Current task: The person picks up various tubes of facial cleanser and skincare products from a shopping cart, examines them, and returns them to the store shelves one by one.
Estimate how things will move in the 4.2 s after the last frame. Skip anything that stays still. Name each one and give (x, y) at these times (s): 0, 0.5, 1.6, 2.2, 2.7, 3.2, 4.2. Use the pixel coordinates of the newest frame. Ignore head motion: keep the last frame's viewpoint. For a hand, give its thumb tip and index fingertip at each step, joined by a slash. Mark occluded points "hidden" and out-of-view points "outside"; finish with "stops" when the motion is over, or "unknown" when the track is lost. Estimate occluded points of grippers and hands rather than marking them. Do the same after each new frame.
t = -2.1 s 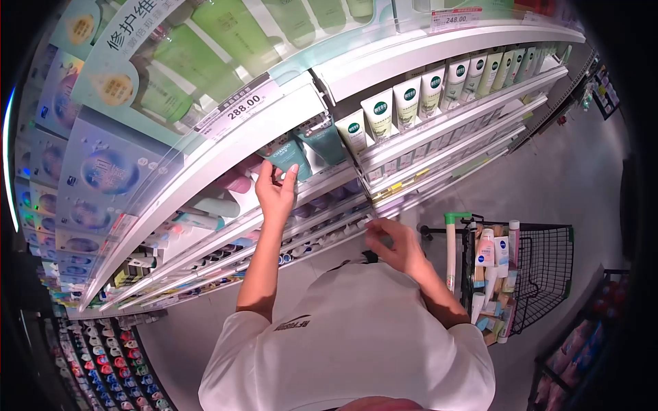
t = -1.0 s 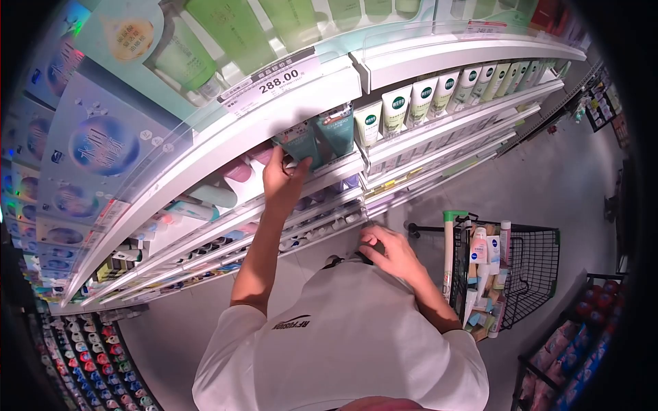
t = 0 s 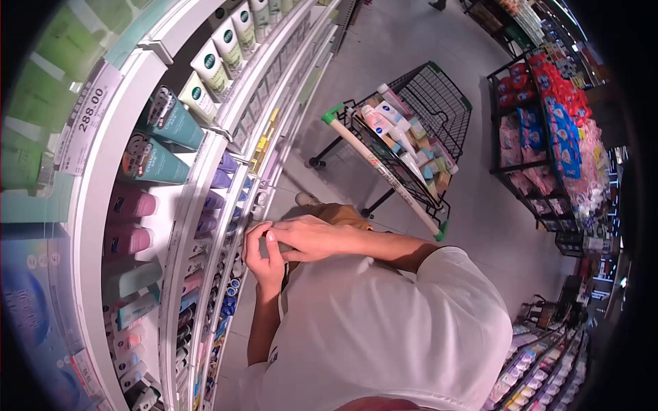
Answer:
pink cleanser tube with white cap: (444, 156) (444, 156) (444, 156) (444, 155) (444, 155) (445, 156) (428, 158)
left hand: (270, 233)/(270, 225) (366, 209)/(364, 199) (427, 179)/(427, 170) (429, 174)/(429, 168) (427, 169)/(426, 165) (422, 167)/(421, 164) (422, 175)/(416, 169)
right hand: (284, 258)/(274, 239) (361, 232)/(363, 211) (454, 169)/(458, 163) (447, 166)/(454, 160) (447, 166)/(455, 160) (446, 165)/(455, 160) (440, 177)/(431, 172)

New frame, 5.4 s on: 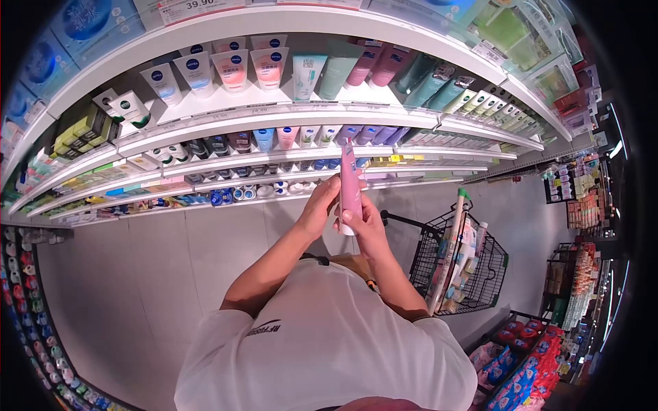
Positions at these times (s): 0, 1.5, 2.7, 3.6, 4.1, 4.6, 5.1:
pink cleanser tube with white cap: (350, 188) (400, 75) (395, 81) stops
left hand: (337, 177)/(357, 173) (400, 83)/(391, 74) (395, 92)/(391, 79) (397, 91)/(393, 82) (391, 96)/(386, 79) (436, 166)/(444, 148) (464, 248)/(470, 242)
right hand: (347, 210)/(342, 196) (418, 167)/(422, 153) (383, 220)/(389, 224) (391, 225)/(400, 226) (386, 237)/(394, 237) (397, 222)/(403, 217) (453, 248)/(461, 237)

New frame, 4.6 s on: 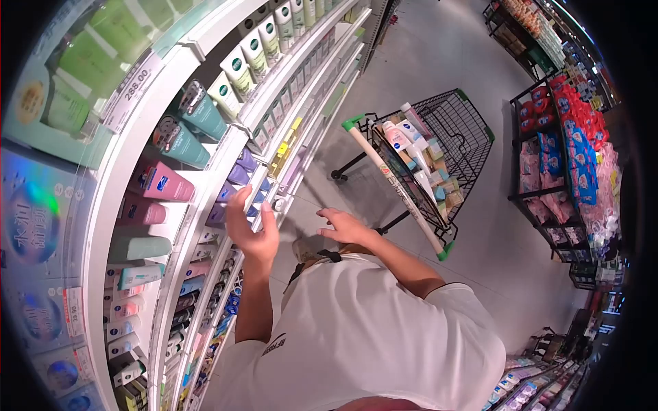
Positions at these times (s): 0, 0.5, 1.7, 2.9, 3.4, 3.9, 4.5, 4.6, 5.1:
pink cleanser tube with white cap: (415, 119) (415, 119) (413, 116) (436, 125) (352, 160) (261, 217) (155, 228) (148, 223) (153, 215)
left hand: (265, 204)/(248, 188) (394, 191)/(394, 177) (412, 168)/(408, 166) (416, 163)/(413, 163) (355, 180)/(354, 168) (275, 241)/(256, 226) (165, 238)/(143, 233) (159, 232)/(142, 229) (159, 224)/(153, 226)
right hand: (321, 230)/(323, 213) (384, 202)/(381, 182) (419, 126)/(422, 122) (444, 128)/(448, 116) (365, 160)/(362, 148) (263, 209)/(255, 203) (149, 240)/(138, 229) (144, 237)/(130, 221) (219, 247)/(203, 231)

